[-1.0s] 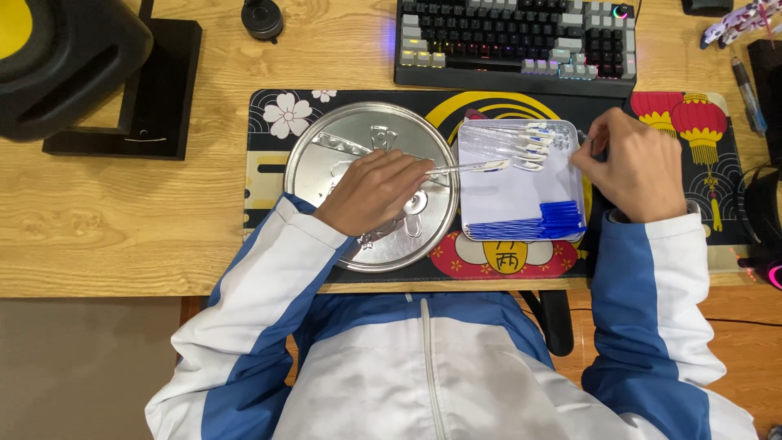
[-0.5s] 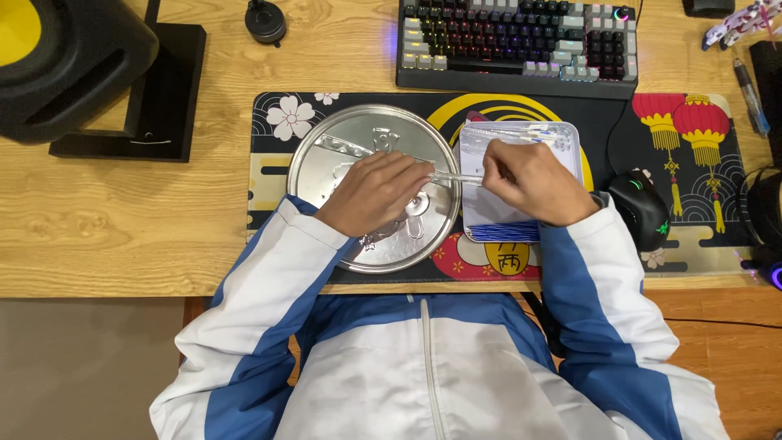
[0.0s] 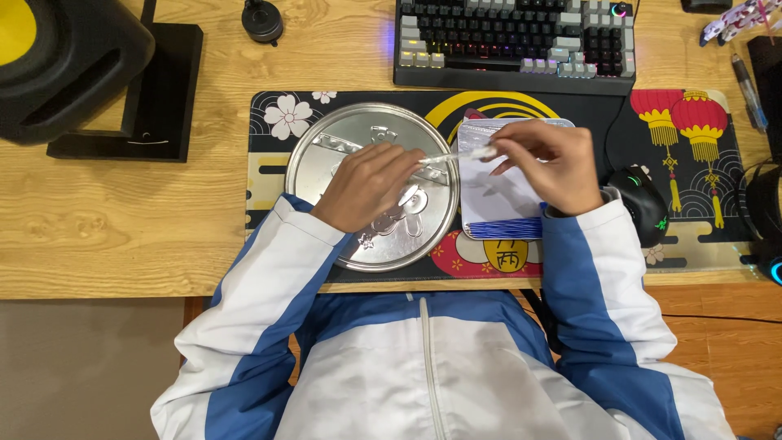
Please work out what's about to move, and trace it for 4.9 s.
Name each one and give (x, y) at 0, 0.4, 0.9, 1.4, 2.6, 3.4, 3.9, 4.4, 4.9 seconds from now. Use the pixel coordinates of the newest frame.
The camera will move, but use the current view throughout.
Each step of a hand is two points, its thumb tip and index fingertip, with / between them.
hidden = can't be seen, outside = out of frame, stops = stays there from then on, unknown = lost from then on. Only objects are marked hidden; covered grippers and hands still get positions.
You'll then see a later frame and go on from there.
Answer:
blue pen refill: hidden hidden hidden hidden hidden hidden (574, 129) (581, 135) (567, 144)
right hand: (499, 144)/(494, 138) (500, 150)/(494, 138) (498, 158)/(490, 148) (479, 200)/(471, 178) (473, 220)/(470, 221) (515, 146)/(507, 142) (547, 123)/(540, 116) (519, 139)/(508, 136) (511, 147)/(502, 140)

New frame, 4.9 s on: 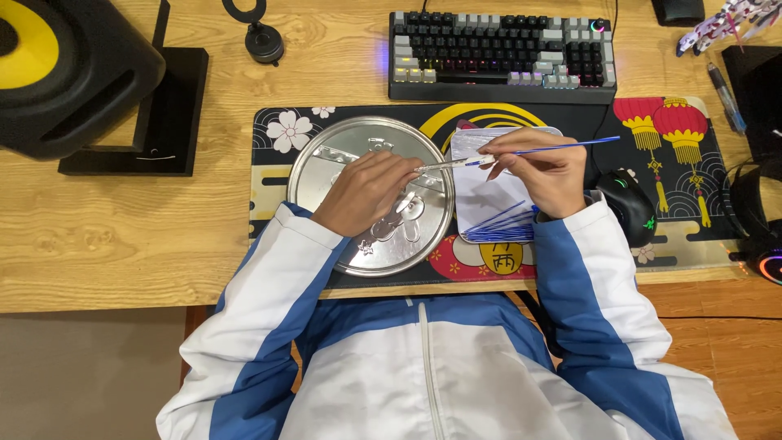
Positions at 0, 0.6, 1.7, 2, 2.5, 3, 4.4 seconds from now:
blue pen refill: (550, 148) (543, 146) (452, 158) (429, 161) (428, 169) stops
right hand: (499, 153)/(490, 147) (496, 155)/(488, 153) (469, 173)/(459, 162) (501, 156)/(496, 146) (543, 140)/(540, 134) (545, 182)/(543, 172) (476, 166)/(470, 174)

